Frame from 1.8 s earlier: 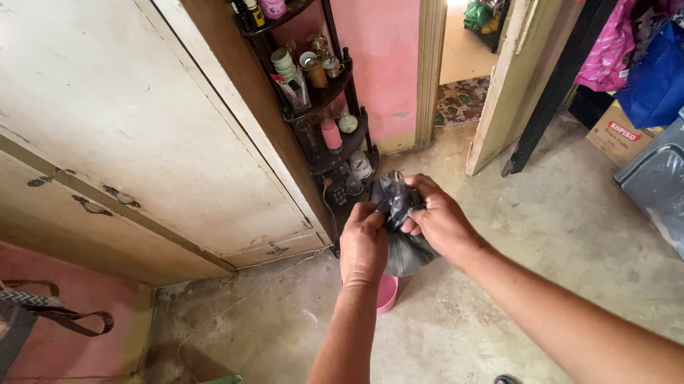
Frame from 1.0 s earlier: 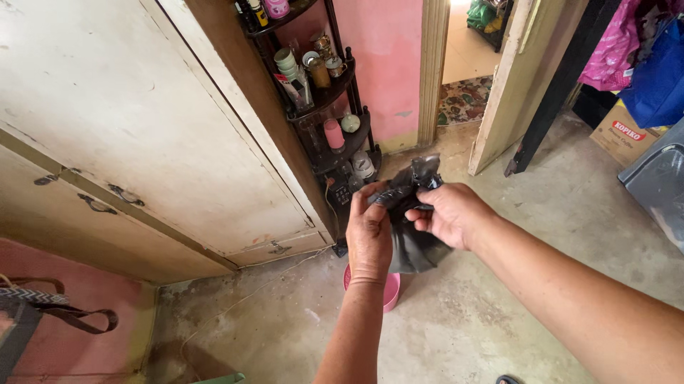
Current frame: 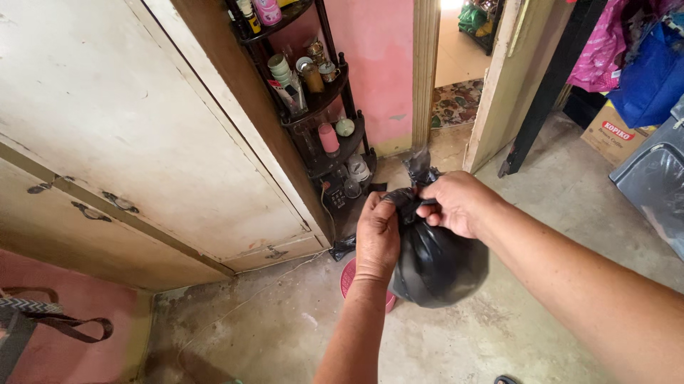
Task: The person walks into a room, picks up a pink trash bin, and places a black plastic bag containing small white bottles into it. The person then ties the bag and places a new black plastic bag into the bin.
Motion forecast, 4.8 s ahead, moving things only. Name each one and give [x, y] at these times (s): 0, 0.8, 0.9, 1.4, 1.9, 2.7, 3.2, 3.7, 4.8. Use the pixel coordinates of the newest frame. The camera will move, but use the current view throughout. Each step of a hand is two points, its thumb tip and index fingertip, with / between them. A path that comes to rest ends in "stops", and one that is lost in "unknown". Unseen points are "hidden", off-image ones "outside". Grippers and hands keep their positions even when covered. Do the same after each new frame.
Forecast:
filled black trash bag: [436, 254] [433, 259] [432, 260] [430, 250] [433, 269] [433, 259] [441, 268] [449, 268] [452, 263]
left hand: [394, 207]/[402, 200] [401, 220]/[406, 210] [401, 217]/[401, 206] [402, 220]/[402, 207] [405, 232]/[399, 222] [410, 219]/[404, 231] [420, 220]/[410, 229] [422, 208]/[414, 219] [419, 223]/[410, 199]
right hand: [421, 192]/[417, 192] [422, 195]/[417, 190] [418, 197]/[408, 191] [406, 208]/[404, 204] [410, 220]/[402, 222] [422, 236]/[421, 216] [430, 236]/[422, 211] [414, 227]/[408, 226] [433, 239]/[437, 230]

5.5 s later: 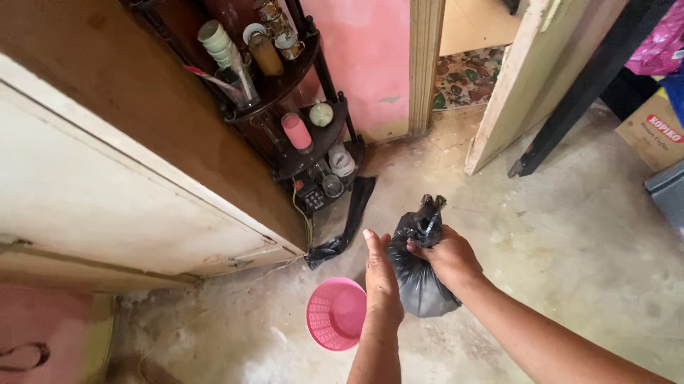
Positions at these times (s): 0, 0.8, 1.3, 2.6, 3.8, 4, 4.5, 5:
filled black trash bag: [422, 275] [400, 247] [391, 251] [386, 249] hidden hidden [396, 259] [396, 259]
empty black plastic bag: [346, 235] [346, 235] [346, 235] [334, 246] [380, 256] [384, 263] [341, 202] [384, 180]
left hand: [366, 233]/[387, 236] [355, 219]/[378, 221] [356, 227]/[375, 229] [350, 254]/[340, 252] [377, 253]/[364, 247] [384, 286]/[380, 282] [278, 185]/[286, 185] [316, 145]/[316, 158]
right hand: [407, 245]/[422, 236] [381, 228]/[385, 215] [376, 234]/[379, 226] [387, 247]/[373, 240] [380, 238]/[377, 245] [400, 235]/[396, 237] [415, 200]/[409, 204] [413, 197]/[412, 207]

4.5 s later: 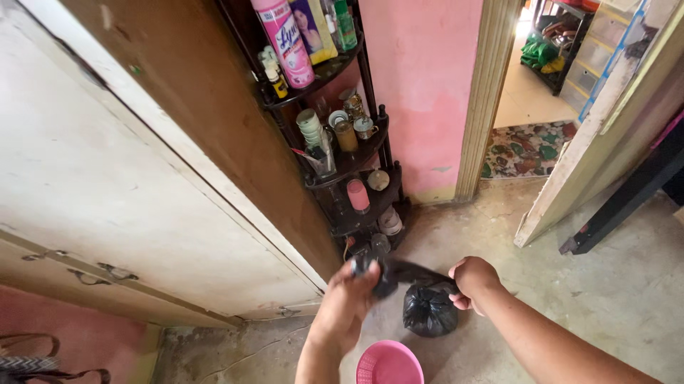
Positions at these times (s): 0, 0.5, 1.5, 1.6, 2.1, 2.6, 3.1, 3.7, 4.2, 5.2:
empty black plastic bag: [404, 273] [446, 266] [454, 359] [460, 371] [436, 352] [436, 268] [440, 380] [470, 362] [481, 331] outside
left hand: [376, 267]/[378, 265] [408, 244]/[403, 250] [428, 329]/[417, 299] [417, 309]/[409, 294] [446, 354]/[440, 309] [383, 275]/[379, 270] [431, 276]/[418, 265] [412, 337]/[406, 324] [354, 315]/[348, 308] [429, 331]/[417, 302]
right hand: [458, 271]/[452, 275] [459, 272]/[458, 280] [427, 277]/[434, 278] [423, 276]/[430, 279] [450, 235]/[451, 234] [474, 232]/[490, 220] [427, 269]/[425, 254] [502, 217]/[505, 223] [564, 225]/[575, 230] [455, 265]/[448, 265]

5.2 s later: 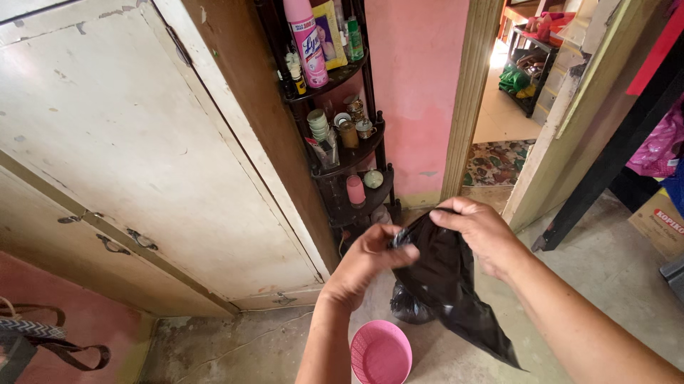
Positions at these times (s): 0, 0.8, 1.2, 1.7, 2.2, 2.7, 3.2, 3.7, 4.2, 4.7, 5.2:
empty black plastic bag: [447, 279] [429, 256] [425, 248] [423, 274] [464, 258] [464, 262] [409, 210] [435, 196] [442, 217] [424, 260] [429, 251]
left hand: [412, 255]/[403, 239] [420, 266]/[415, 258] [402, 258]/[392, 250] [427, 230]/[410, 229] [383, 265]/[377, 264] [376, 224]/[374, 232] [405, 236]/[402, 229] [395, 228]/[397, 238] [367, 247]/[375, 244] [352, 240]/[359, 244] [423, 268]/[393, 270]
right hand: [432, 216]/[427, 219] [462, 182]/[463, 186] [461, 221]/[523, 169] [422, 233]/[418, 229] [506, 194]/[506, 195] [485, 216]/[514, 198] [406, 235]/[402, 236] [417, 230]/[415, 232] [456, 224]/[448, 221] [434, 246]/[437, 245] [445, 231]/[435, 231]

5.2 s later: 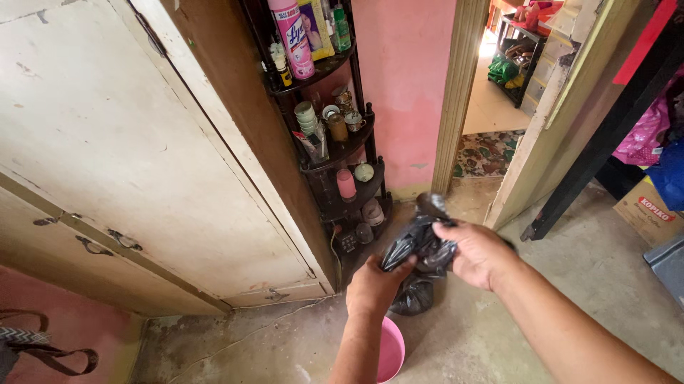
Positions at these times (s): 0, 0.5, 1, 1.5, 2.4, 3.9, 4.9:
empty black plastic bag: [422, 243] [424, 260] [421, 256] [431, 269] [438, 267] [418, 271] [417, 270]
left hand: [416, 261]/[386, 263] [353, 264]/[361, 253] [354, 255]/[365, 250] [382, 248]/[397, 255] [416, 268]/[422, 273] [379, 242]/[400, 241] [360, 248]/[384, 247]
right hand: [437, 223]/[428, 223] [426, 269]/[418, 261] [457, 231]/[446, 236] [467, 227]/[453, 235] [463, 223]/[454, 228] [429, 258]/[414, 267] [451, 232]/[438, 241]

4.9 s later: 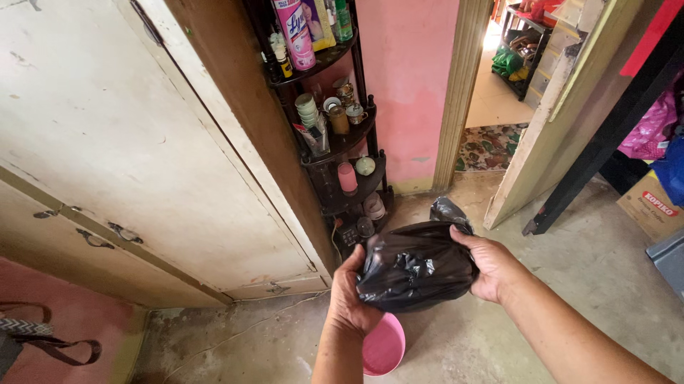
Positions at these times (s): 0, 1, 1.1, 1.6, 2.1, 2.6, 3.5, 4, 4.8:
empty black plastic bag: [417, 267] [407, 290] [396, 274] [384, 283] [375, 288] [383, 312] [389, 312] [387, 341] [358, 321]
left hand: [359, 245]/[383, 244] [367, 269]/[369, 230] [345, 268]/[345, 236] [342, 286]/[343, 261] [346, 306]/[343, 283] [347, 309]/[350, 304] [360, 316]/[361, 300] [361, 352]/[358, 332] [359, 333]/[348, 306]
right hand: [451, 228]/[437, 237] [418, 238]/[411, 235] [420, 230]/[414, 221] [409, 275]/[396, 267] [407, 294]/[406, 263] [409, 324]/[397, 292] [419, 309]/[407, 290] [415, 346]/[400, 327] [382, 333]/[370, 311]

